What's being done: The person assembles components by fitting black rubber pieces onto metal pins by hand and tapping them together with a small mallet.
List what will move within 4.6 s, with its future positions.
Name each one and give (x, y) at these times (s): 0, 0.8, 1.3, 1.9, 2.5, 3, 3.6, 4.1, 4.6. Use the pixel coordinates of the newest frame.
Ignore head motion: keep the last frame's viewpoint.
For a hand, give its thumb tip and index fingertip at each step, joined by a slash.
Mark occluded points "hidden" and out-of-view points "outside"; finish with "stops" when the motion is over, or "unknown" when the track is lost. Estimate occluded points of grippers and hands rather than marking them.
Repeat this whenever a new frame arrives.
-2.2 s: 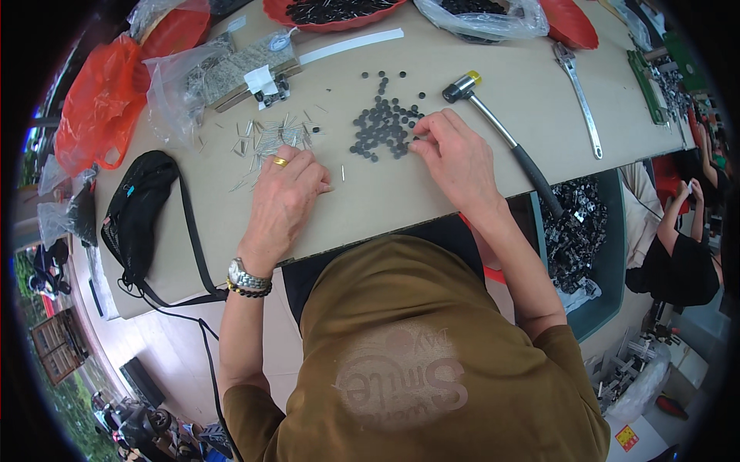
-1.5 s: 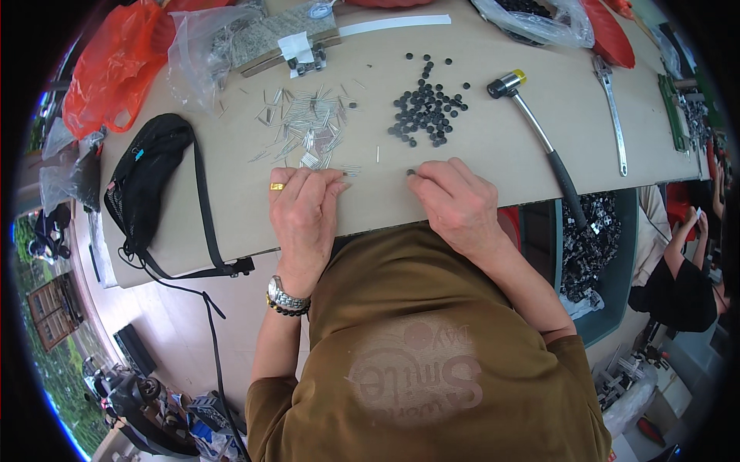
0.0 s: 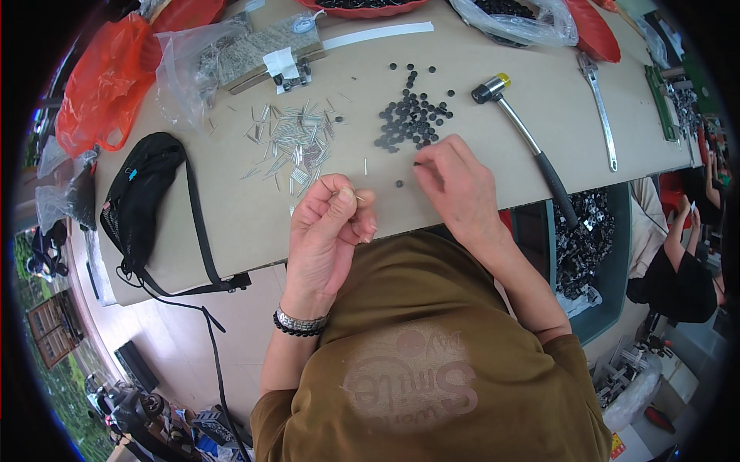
small mallet with yellow and black head: (532, 143) (532, 143) (532, 143) (532, 143) (532, 143) (532, 143) (532, 143) (534, 146) (471, 196)
thin metal pin: (356, 194) (392, 184) (391, 184) hidden hidden hidden hidden hidden hidden
black rubber piece: (417, 164) (445, 168) (462, 171) (433, 179) (397, 182) (401, 184) (402, 182) (389, 175) hidden
left hand: (346, 188)/(352, 184) (387, 182)/(386, 179) (385, 182)/(384, 179) (386, 190)/(394, 181) (387, 186)/(395, 178) (387, 189)/(397, 179) (389, 186)/(397, 178) (382, 181)/(382, 171) (381, 175)/(380, 167)
right hand: (421, 168)/(426, 161) (459, 179)/(454, 165) (459, 177)/(456, 168) (434, 185)/(428, 171) (400, 191)/(401, 176) (402, 192)/(404, 178) (402, 191)/(405, 176) (523, 144)/(531, 109) (484, 203)/(459, 154)

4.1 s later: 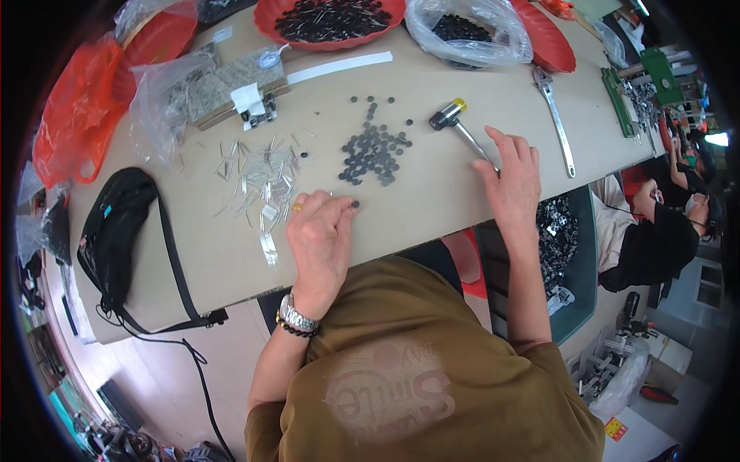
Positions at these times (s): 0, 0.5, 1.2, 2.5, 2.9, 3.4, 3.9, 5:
small mallet with yellow and black head: (493, 164) (434, 220) (426, 214) (488, 165) (485, 160) (489, 166) stops
thin metal pin: hidden hidden hidden hidden hidden (342, 203) (329, 215) (344, 221)
black rubber piece: hidden hidden hidden hidden hidden (394, 178) (380, 197) (349, 221)
black rubber piece: hidden hidden hidden hidden hidden hidden (396, 180) (379, 199)
left hand: (349, 210)/(348, 201) (347, 205)/(346, 197) (348, 205)/(348, 196) (321, 47)/(303, 34) (308, 156)/(297, 153) (337, 200)/(329, 204) (321, 216)/(315, 215) (340, 218)/(339, 217)
right hand: (481, 163)/(488, 129) (447, 224)/(420, 181) (445, 227)/(409, 184) (486, 169)/(481, 139) (482, 165)/(479, 137) (399, 184)/(404, 178) (402, 189)/(404, 183) (415, 206)/(412, 190)

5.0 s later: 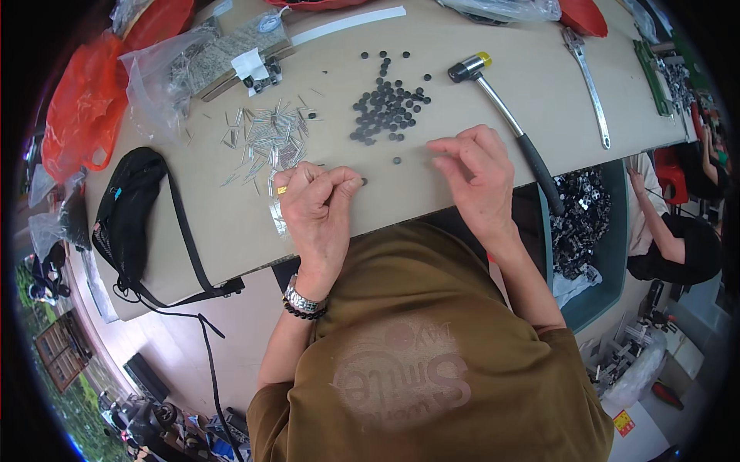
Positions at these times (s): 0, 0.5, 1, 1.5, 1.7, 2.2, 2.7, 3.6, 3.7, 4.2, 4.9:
small mallet with yellow and black head: (516, 128) (516, 128) (516, 128) (516, 128) (516, 128) (516, 128) (516, 128) (453, 192) (446, 190) (462, 173) (519, 124)
black rubber piece: (397, 161) (397, 161) (397, 161) (392, 157) (372, 171) (365, 175) hidden hidden hidden (369, 164) hidden
left hand: (355, 178)/(353, 177) (356, 174)/(350, 171) (356, 175)/(352, 172) (358, 180)/(361, 174) (361, 178)/(364, 170) (358, 179)/(363, 167) (360, 181)/(364, 171) (362, 172)/(357, 167) (364, 172)/(357, 171) (362, 171)/(356, 171) (298, 0)/outside
right hand: (436, 165)/(432, 148) (431, 162)/(427, 147) (425, 160)/(420, 147) (397, 162)/(397, 150) (375, 175)/(383, 162) (371, 179)/(377, 170) (378, 183)/(374, 171) (465, 198)/(433, 154) (467, 203)/(426, 160) (472, 191)/(438, 148) (516, 127)/(515, 95)

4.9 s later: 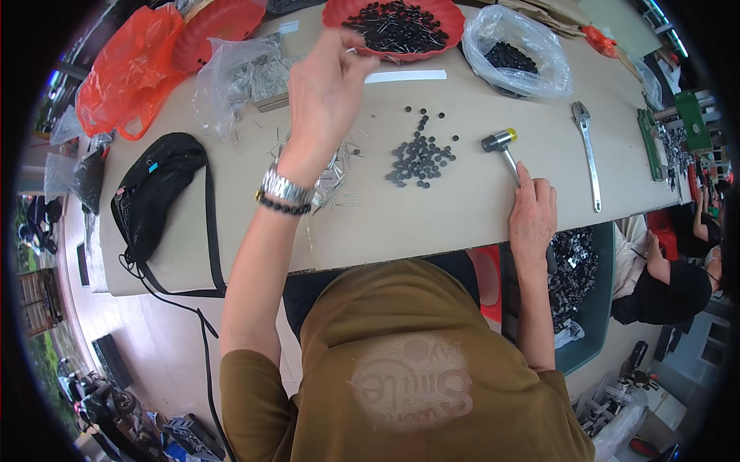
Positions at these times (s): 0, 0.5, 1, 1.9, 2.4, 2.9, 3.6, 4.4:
thin metal pin: hidden hidden hidden (337, 196) (379, 215) (390, 211) (400, 212) (410, 213)
left hand: (366, 51)/(358, 41) (358, 132)/(354, 128) (374, 114)/(373, 110) (323, 197)/(334, 186) (369, 209)/(368, 209) (385, 209)/(382, 209) (390, 214)/(398, 210) (401, 213)/(398, 212)
right hand: (519, 191)/(522, 163) (515, 192)/(520, 163) (462, 177)/(454, 152) (385, 188)/(387, 181) (442, 216)/(430, 203) (472, 203)/(469, 195) (425, 191)/(430, 181) (440, 188)/(439, 179)

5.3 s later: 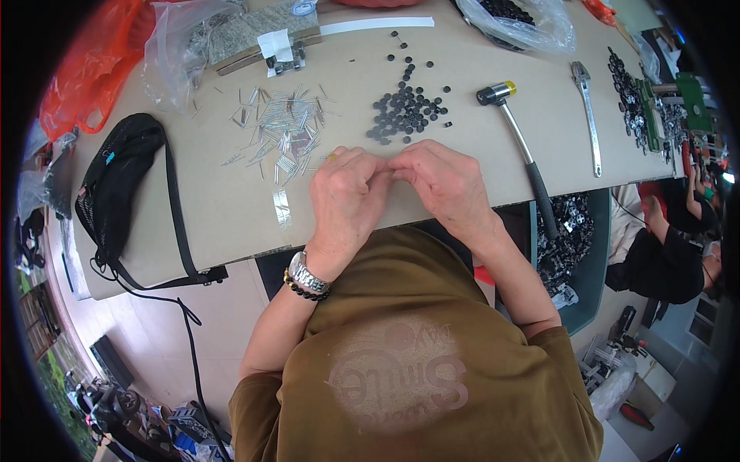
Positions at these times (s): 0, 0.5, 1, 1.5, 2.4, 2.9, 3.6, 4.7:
small mallet with yellow and black head: (527, 156) (527, 156) (527, 156) (527, 156) (527, 156) (527, 156) (524, 154) (486, 180)
black rubber piece: (391, 169) (391, 169) hidden hidden (394, 171) (392, 170) (376, 166) (376, 165)
left hand: (384, 172)/(381, 167) (383, 173)/(382, 171) (379, 173)/(382, 169) (381, 172)/(381, 170) (380, 171)/(382, 172) (380, 172)/(382, 171) (372, 169)/(365, 164) (369, 165)/(362, 166)
right hand: (397, 172)/(397, 164) (399, 172)/(395, 164) (402, 188)/(399, 178) (401, 177)/(401, 171) (396, 174)/(399, 162) (396, 171)/(395, 162) (517, 152)/(521, 129) (479, 183)/(464, 145)

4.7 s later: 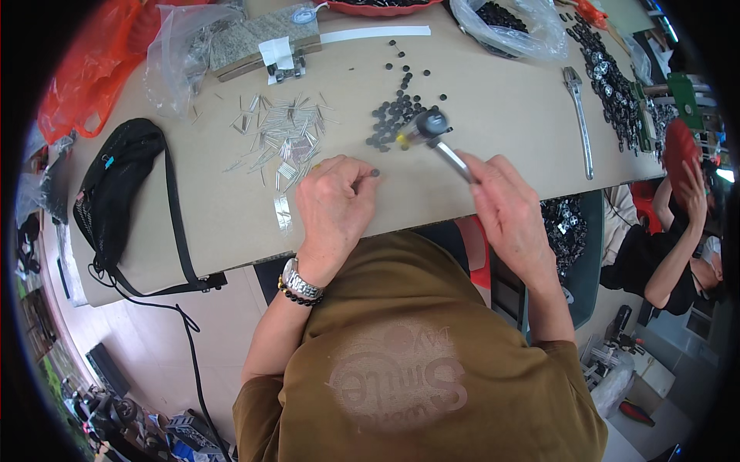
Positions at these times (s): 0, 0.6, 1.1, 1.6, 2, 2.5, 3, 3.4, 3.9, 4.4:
small mallet with yellow and black head: (482, 187) (517, 154) (522, 163) stops
thin metal pin: hidden hidden hidden (328, 179) (335, 174) (339, 186) (375, 179) (373, 179) hidden hidden
black rubber piece: (450, 130) (450, 130) (439, 140) (435, 156) (427, 157) (382, 178) (379, 180) (377, 180) hidden hidden
left hand: (368, 174)/(362, 174) outside (324, 180)/(317, 173) (320, 174)/(317, 170) (325, 167)/(335, 160) (324, 178)/(332, 175) (368, 176)/(367, 171) (367, 177)/(366, 170) (367, 178)/(372, 173) (374, 181)/(378, 174)
right hand: (475, 190)/(461, 153) (495, 149)/(500, 124) (444, 142)/(449, 139) (455, 167)/(455, 156) (434, 159)/(437, 151) (388, 182)/(383, 168) (464, 177)/(460, 168) (486, 170)/(483, 162) (478, 171)/(478, 163) (402, 151)/(410, 147)

